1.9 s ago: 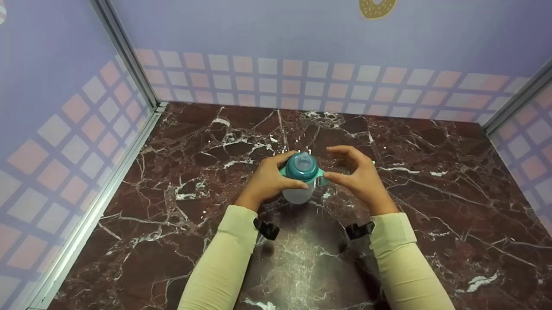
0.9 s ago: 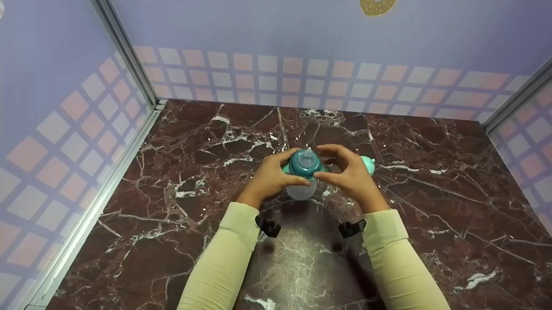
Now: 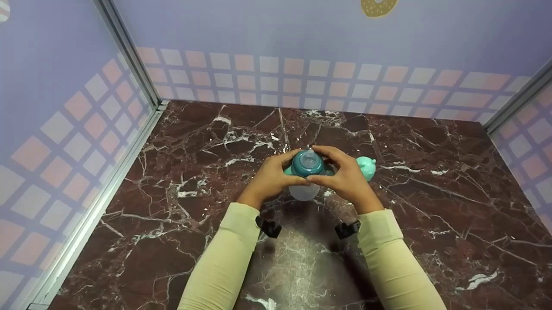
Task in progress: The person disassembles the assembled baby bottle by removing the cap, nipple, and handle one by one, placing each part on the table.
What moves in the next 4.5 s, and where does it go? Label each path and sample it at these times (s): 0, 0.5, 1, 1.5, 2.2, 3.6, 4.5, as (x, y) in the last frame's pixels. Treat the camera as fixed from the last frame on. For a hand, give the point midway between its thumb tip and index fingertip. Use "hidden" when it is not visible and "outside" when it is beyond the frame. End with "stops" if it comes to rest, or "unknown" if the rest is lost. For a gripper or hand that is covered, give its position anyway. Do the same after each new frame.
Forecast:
left hand: (306, 162) (306, 162) (308, 166) (310, 167) (310, 170) (309, 176) (310, 170)

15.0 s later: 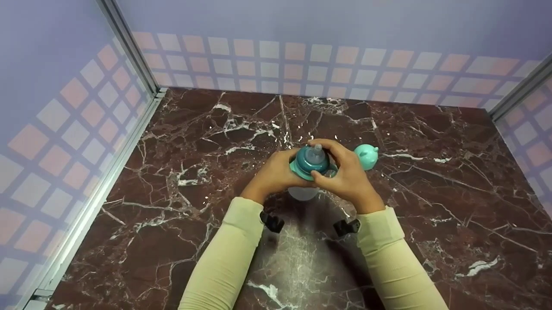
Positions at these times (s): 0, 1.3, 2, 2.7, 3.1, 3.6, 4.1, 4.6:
bottle nipple with dark teal collar: (312, 158) (312, 157) (311, 157) (313, 157) (315, 155) (319, 152) (326, 149) (330, 148)
right hand: (307, 154) (305, 155) (304, 155) (306, 152) (308, 150) (313, 148) (321, 143) (325, 143)

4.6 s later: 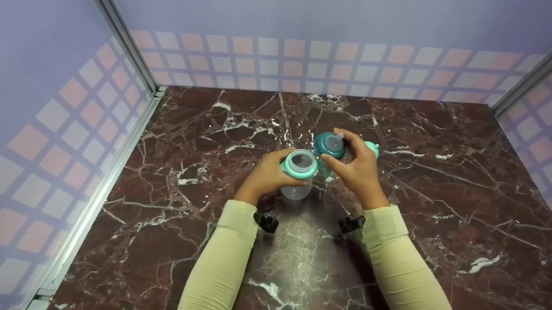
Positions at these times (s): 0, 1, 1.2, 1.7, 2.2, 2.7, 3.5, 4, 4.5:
bottle nipple with dark teal collar: (329, 146) (337, 151) (337, 152) (338, 154) (342, 156) (343, 159) (343, 163) stops
right hand: (325, 141) (330, 146) (330, 147) (332, 149) (334, 152) (336, 156) (338, 158) stops

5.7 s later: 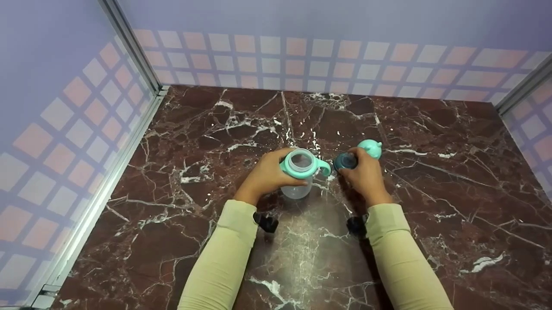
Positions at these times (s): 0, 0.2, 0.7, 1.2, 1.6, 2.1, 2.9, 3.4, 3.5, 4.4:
right hand: (341, 157) (341, 155) (341, 151) (341, 148) (341, 147) (336, 147) (329, 150) (324, 154) (323, 155) (317, 158)

